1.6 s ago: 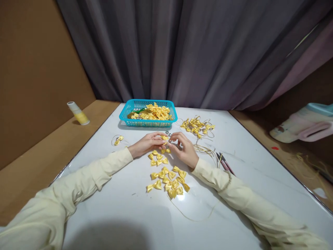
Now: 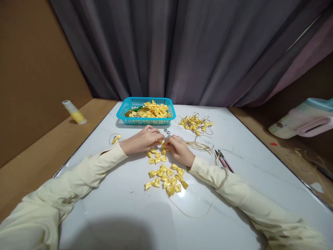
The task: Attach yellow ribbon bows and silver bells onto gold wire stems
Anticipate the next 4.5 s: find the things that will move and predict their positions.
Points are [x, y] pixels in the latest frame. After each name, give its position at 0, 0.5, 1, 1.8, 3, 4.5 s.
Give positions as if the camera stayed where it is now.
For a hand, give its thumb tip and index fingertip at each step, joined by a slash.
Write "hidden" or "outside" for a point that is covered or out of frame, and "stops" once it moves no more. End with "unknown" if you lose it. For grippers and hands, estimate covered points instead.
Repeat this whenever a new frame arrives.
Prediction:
yellow ribbon bow on gold wire: [162, 142] [163, 144] [163, 145] [162, 147] [162, 145] [131, 147]
left hand: [161, 142]/[162, 142] [159, 142]/[159, 144] [160, 145]/[158, 147] [162, 145]/[160, 147] [163, 142]/[163, 142] [133, 149]/[135, 142]
right hand: [166, 145]/[165, 148] [167, 145]/[165, 148] [165, 145]/[163, 146] [165, 146]/[169, 148] [164, 146]/[168, 147] [173, 141]/[171, 142]

